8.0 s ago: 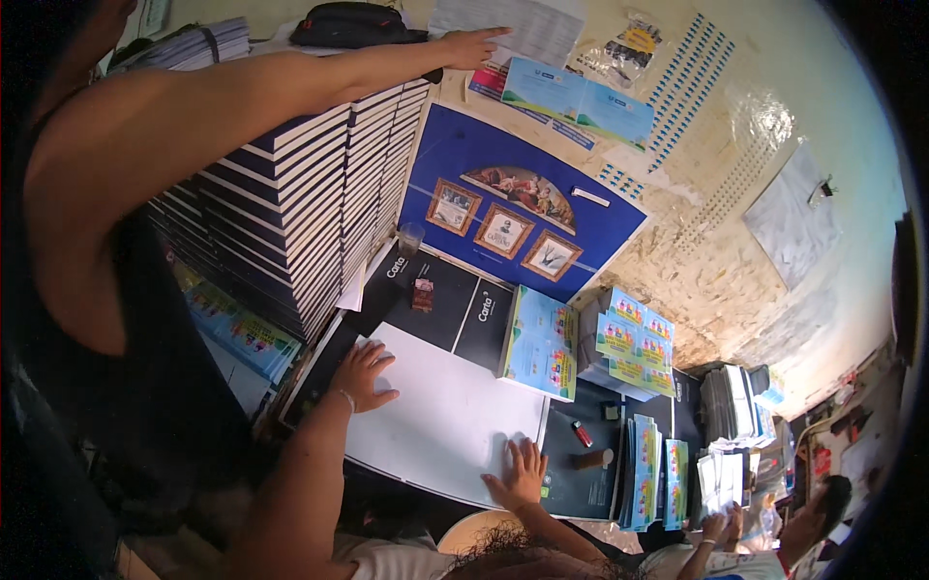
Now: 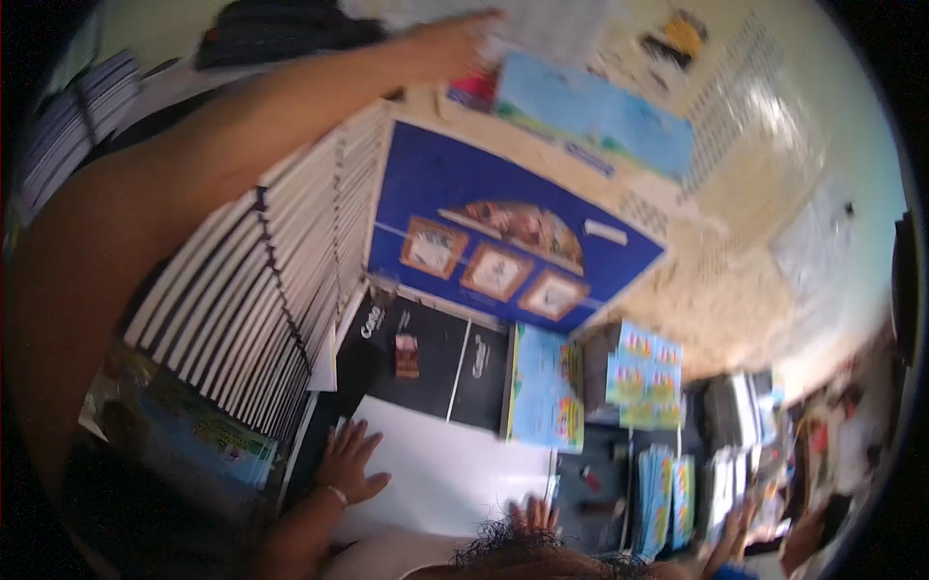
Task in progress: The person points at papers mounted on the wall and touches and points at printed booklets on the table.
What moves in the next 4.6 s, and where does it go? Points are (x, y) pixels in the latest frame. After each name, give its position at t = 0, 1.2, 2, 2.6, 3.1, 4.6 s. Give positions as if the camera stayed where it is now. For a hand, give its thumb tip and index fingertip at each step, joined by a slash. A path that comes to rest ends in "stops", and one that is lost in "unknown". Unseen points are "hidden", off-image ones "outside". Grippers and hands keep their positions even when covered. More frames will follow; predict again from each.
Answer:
left hand: (386, 480)/(378, 439) (351, 443)/(349, 414) (345, 443)/(359, 433) (354, 439)/(368, 426) (366, 459)/(369, 436) (367, 474)/(362, 452)
right hand: (500, 533)/(511, 505) (478, 529)/(501, 489) (480, 529)/(505, 491) (486, 521)/(509, 486) (489, 524)/(513, 491) (486, 531)/(509, 493)

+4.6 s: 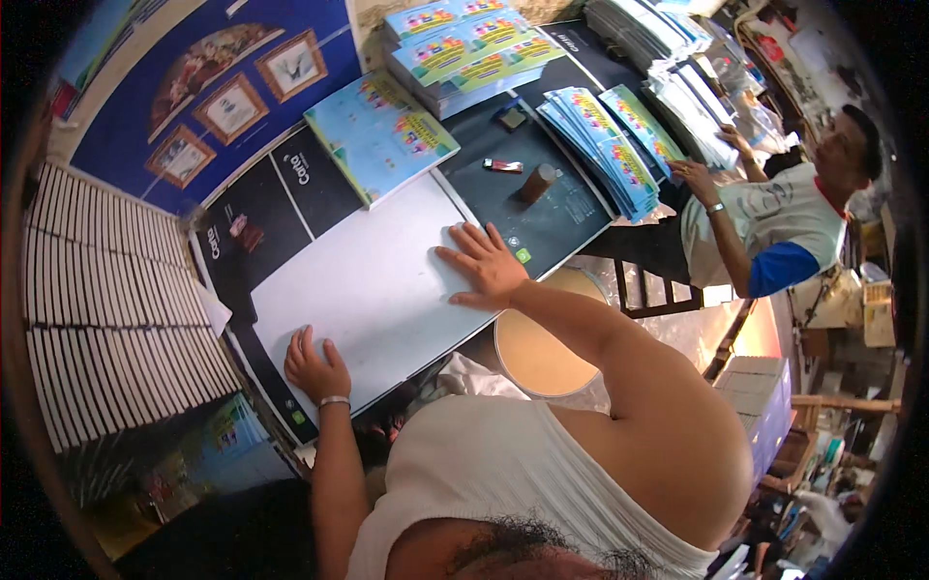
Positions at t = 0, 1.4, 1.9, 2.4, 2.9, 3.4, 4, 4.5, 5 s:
left hand: (325, 341)/(308, 328) (341, 338)/(319, 324) (339, 335)/(317, 322) (343, 328)/(322, 316) (345, 324)/(325, 311) (342, 321)/(323, 312) (343, 325)/(323, 315) (357, 319)/(337, 308) (339, 322)/(315, 312)
right hand: (457, 299)/(441, 248) (479, 293)/(453, 242) (473, 289)/(453, 238) (452, 254)/(452, 238) (469, 260)/(452, 228) (477, 258)/(458, 229) (469, 264)/(453, 236) (485, 266)/(473, 223) (467, 281)/(448, 229)

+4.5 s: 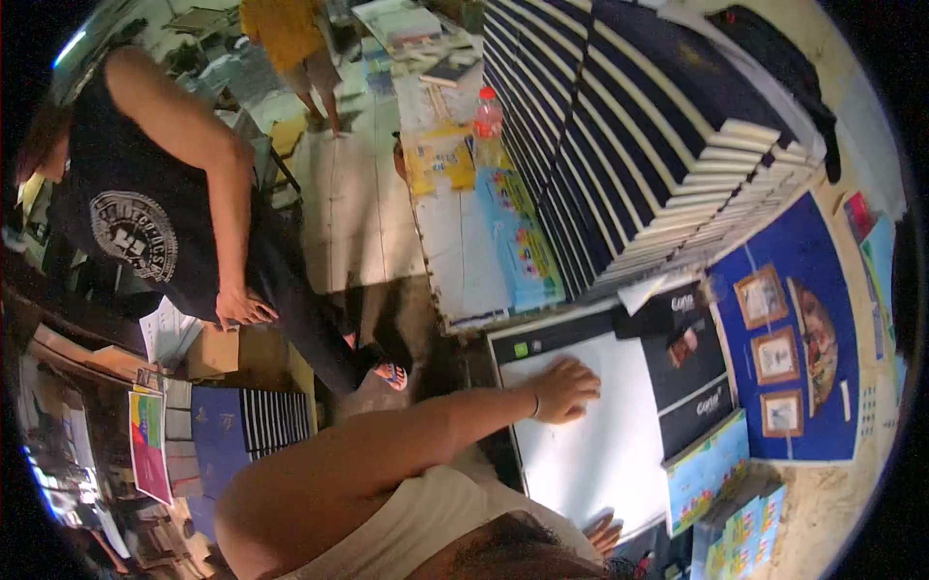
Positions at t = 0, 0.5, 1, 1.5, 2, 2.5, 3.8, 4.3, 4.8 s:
left hand: (581, 412)/(597, 397) (585, 396)/(600, 375) (583, 406)/(599, 377) (585, 405)/(598, 378) (586, 400)/(603, 376) (575, 392)/(593, 372) (565, 388)/(587, 368) (558, 387)/(587, 360) (540, 388)/(574, 360)

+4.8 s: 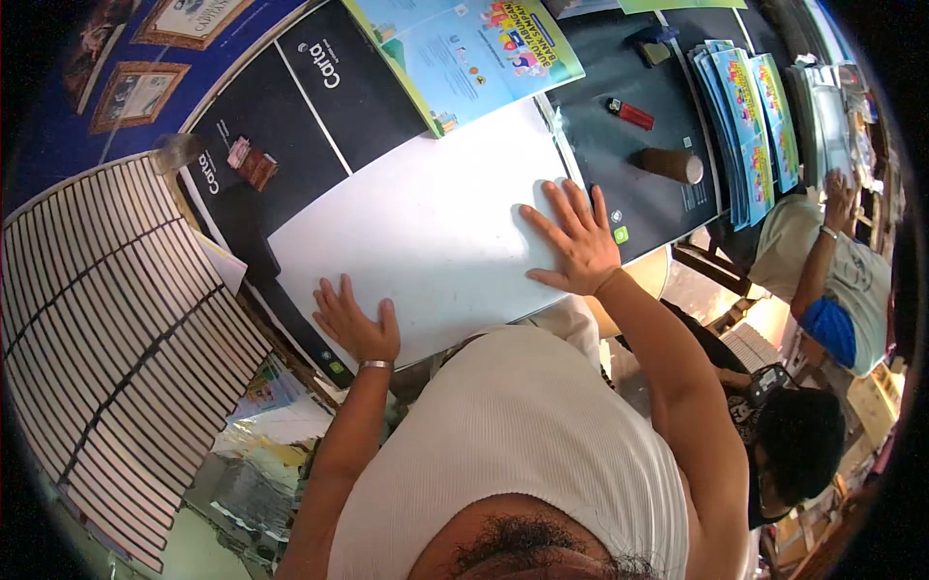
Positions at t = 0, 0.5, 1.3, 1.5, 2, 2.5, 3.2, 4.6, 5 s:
light blue printed booklet cover sheet: (472, 51) (472, 51) (472, 51) (472, 51) (472, 51) (472, 51) (459, 22) (547, 261) (539, 257)
left hand: (383, 302)/(342, 276) (386, 307)/(343, 282) (388, 307)/(342, 276) (387, 312)/(341, 276) (468, 138)/(416, 58) (451, 121)/(410, 36) (422, 84)/(414, 64) (517, 311)/(552, 270) (458, 252)/(480, 205)
right hand: (537, 276)/(523, 208) (532, 291)/(524, 214) (533, 283)/(527, 207) (535, 281)/(527, 206) (532, 275)/(525, 204) (530, 273)/(526, 204) (514, 253)/(508, 194) (600, 296)/(625, 272) (542, 332)/(569, 323)

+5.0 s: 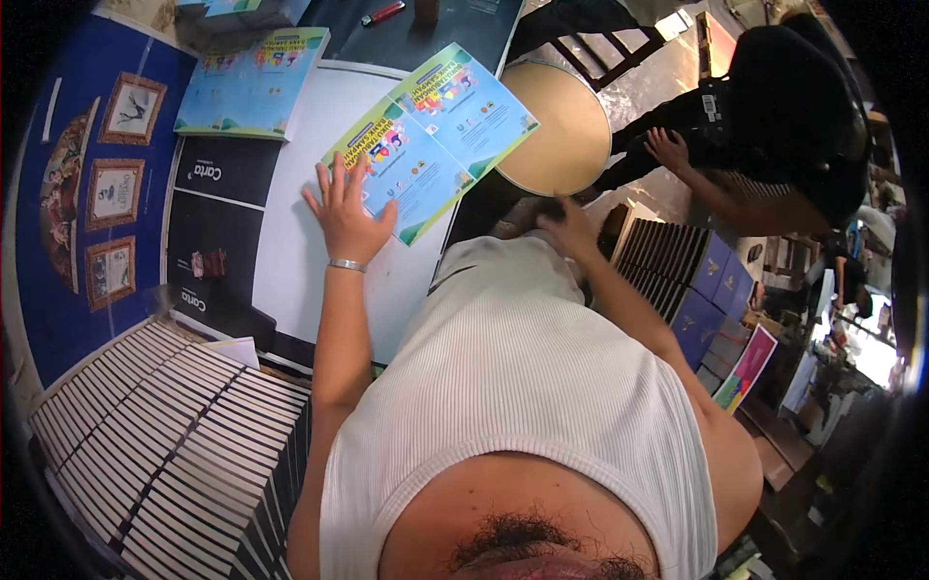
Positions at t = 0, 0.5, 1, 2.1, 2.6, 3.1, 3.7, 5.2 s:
left hand: (390, 204)/(364, 156) (387, 217)/(358, 169) (391, 220)/(358, 165) stops
right hand: (541, 220)/(559, 194) (570, 313)/(564, 313) (636, 336)/(631, 307) (687, 201)/(700, 177) (684, 180)/(695, 160) stops

